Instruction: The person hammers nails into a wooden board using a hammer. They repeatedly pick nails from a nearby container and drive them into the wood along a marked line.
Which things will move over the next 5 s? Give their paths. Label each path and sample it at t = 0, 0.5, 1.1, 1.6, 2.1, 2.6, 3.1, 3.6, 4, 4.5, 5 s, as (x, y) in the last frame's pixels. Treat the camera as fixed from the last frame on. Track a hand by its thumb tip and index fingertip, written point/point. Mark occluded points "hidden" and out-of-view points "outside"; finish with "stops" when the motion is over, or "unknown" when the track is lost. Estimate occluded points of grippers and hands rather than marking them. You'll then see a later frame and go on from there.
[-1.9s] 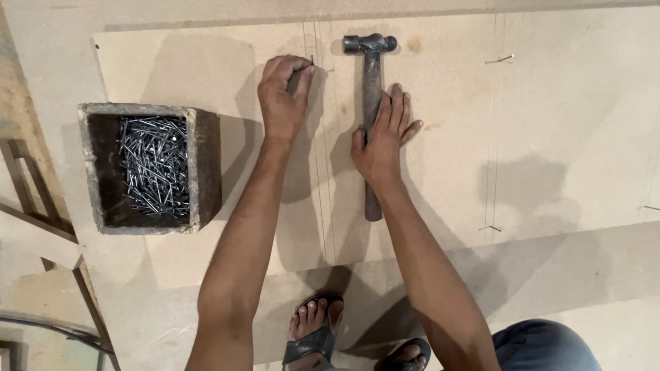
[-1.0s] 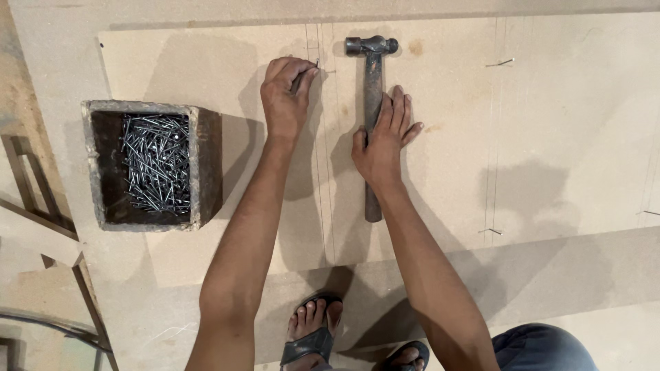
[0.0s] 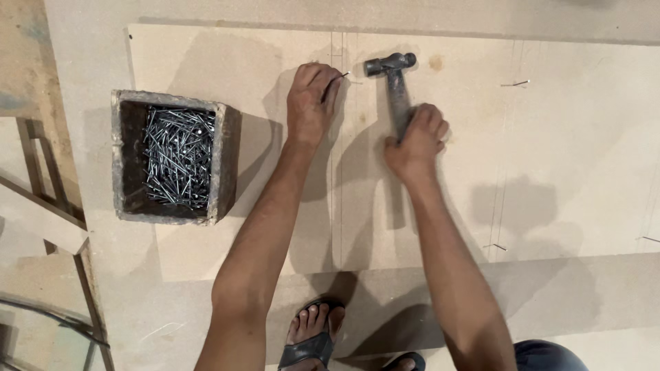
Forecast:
ball-peen hammer with wooden handle: (401, 115) (390, 134) (399, 119) (398, 124) (398, 121) (397, 122) (397, 125) (398, 126) (400, 135) stops
steel nail: (344, 74) (340, 68) (342, 72) (342, 75) (341, 75) (340, 76) (340, 78) (341, 80) (339, 83) stops
right hand: (391, 139)/(415, 110) (383, 163)/(406, 130) (388, 137)/(383, 139) (389, 139)/(383, 139) (387, 137)/(382, 139) (387, 138)/(382, 141) (384, 140)/(382, 144) (386, 141)/(383, 145) (391, 160)/(385, 147) stops

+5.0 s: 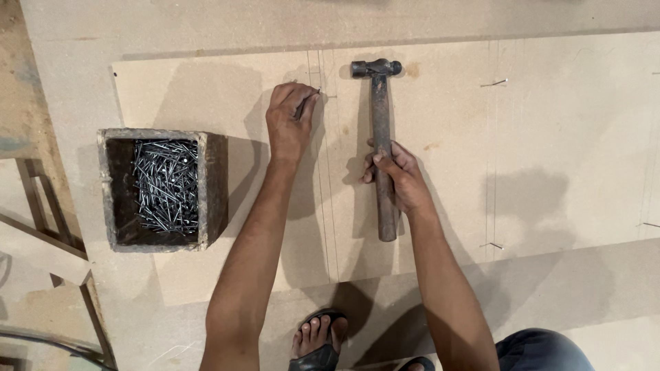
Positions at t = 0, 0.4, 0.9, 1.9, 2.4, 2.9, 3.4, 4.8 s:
ball-peen hammer with wooden handle: (382, 131) (382, 132) (382, 128) (358, 122) (360, 112) (368, 104) (364, 113) (348, 119)
right hand: (374, 156)/(368, 142) (375, 157)/(370, 143) (378, 158)/(375, 143) (375, 165)/(385, 144) (374, 162)/(385, 144) (378, 166)/(393, 143) (373, 169)/(387, 146) (361, 160)/(371, 151)

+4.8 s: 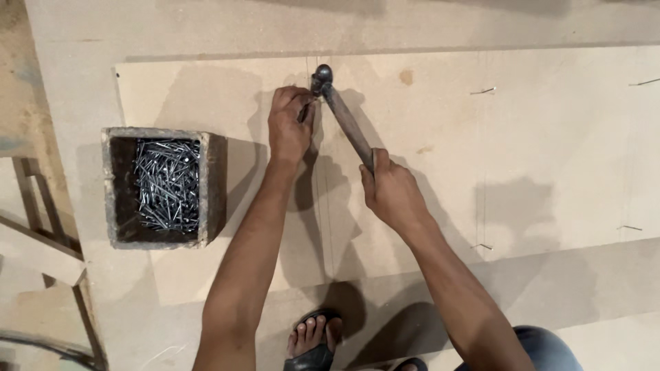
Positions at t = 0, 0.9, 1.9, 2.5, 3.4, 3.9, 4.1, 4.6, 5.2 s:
ball-peen hammer with wooden handle: (349, 127) (356, 125) (371, 156) (377, 154) (373, 159) (381, 220) (383, 223) stops
steel nail: hidden hidden hidden hidden (320, 228) (340, 213) (340, 215) (339, 215) (335, 209)
left hand: (310, 103)/(311, 95) (310, 97)/(313, 90) (176, 199)/(175, 196) (190, 212)/(185, 211) (316, 230)/(313, 225) (336, 221)/(338, 216) stops
right hand: (360, 167)/(370, 158) (365, 161)/(374, 151) (364, 192)/(383, 170) (368, 188)/(387, 165) (369, 188)/(385, 164) (374, 254)/(376, 242) (376, 254)/(371, 245) stops

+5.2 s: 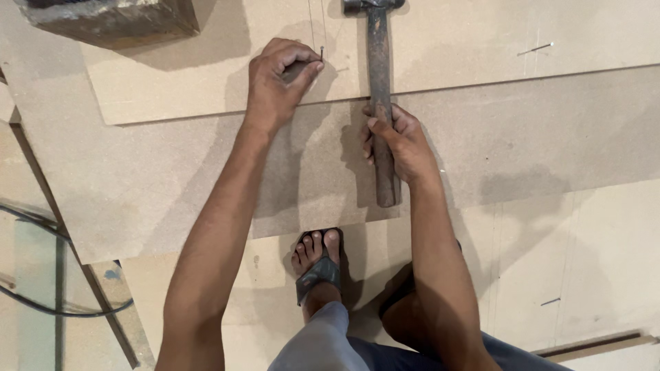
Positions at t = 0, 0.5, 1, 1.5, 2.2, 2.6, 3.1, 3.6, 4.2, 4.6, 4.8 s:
ball-peen hammer with wooden handle: (379, 77) (379, 77) (379, 77) (377, 78) (378, 78) (379, 78) (399, 78) (391, 87) (405, 80) (412, 79) (407, 84)
steel nail: (322, 54) (321, 58) (324, 60) (323, 61) stops
right hand: (370, 120)/(365, 113) (369, 120)/(365, 113) (368, 120)/(363, 113) (368, 120)/(363, 112) (368, 121)/(364, 114) (367, 121)/(364, 113) (399, 122)/(400, 115) (416, 139)/(427, 120) (418, 140)/(429, 119) (420, 142)/(432, 127) (419, 143)/(431, 125)

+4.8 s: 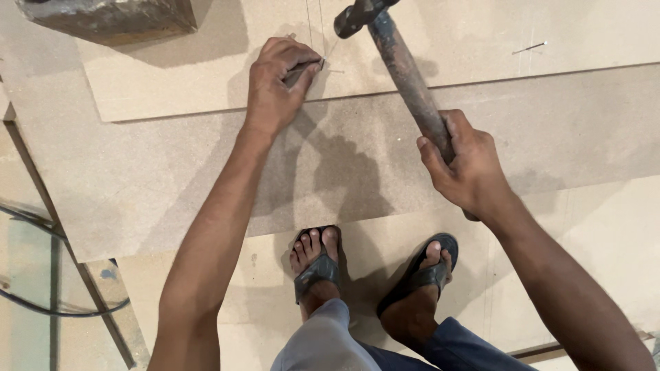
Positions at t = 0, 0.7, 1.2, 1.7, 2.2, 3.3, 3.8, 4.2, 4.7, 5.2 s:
ball-peen hammer with wooden handle: (409, 82) (381, 83) (374, 99) (373, 97) (385, 80) (373, 98) (388, 90) (368, 103) (363, 102) (395, 79)
right hand: (421, 141)/(434, 123) (414, 135)/(423, 109) (400, 142)/(410, 120) (400, 138)/(414, 116) (416, 139)/(433, 109) (400, 140)/(414, 122) (407, 137)/(422, 112) (391, 144)/(402, 121) (386, 145)/(398, 123) (392, 121)/(398, 119)

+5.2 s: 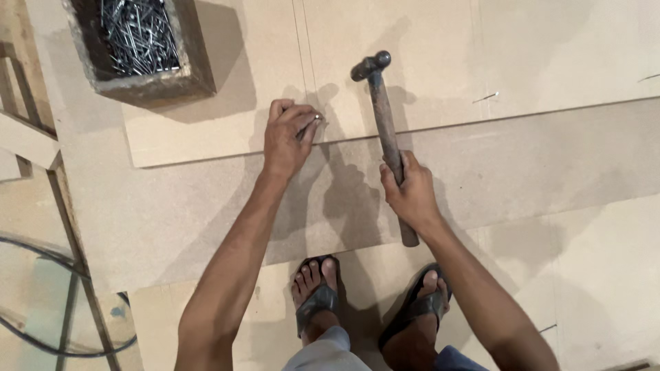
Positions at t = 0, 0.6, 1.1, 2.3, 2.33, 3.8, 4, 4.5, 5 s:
ball-peen hammer with wooden handle: (386, 129) (380, 87) outside stops
left hand: (315, 125)/(317, 117) (307, 129)/(308, 112) (323, 134)/(328, 117) outside outside outside outside unknown
right hand: (384, 166)/(389, 164) (371, 119)/(390, 87) (382, 103)/(413, 66) outside outside outside outside unknown

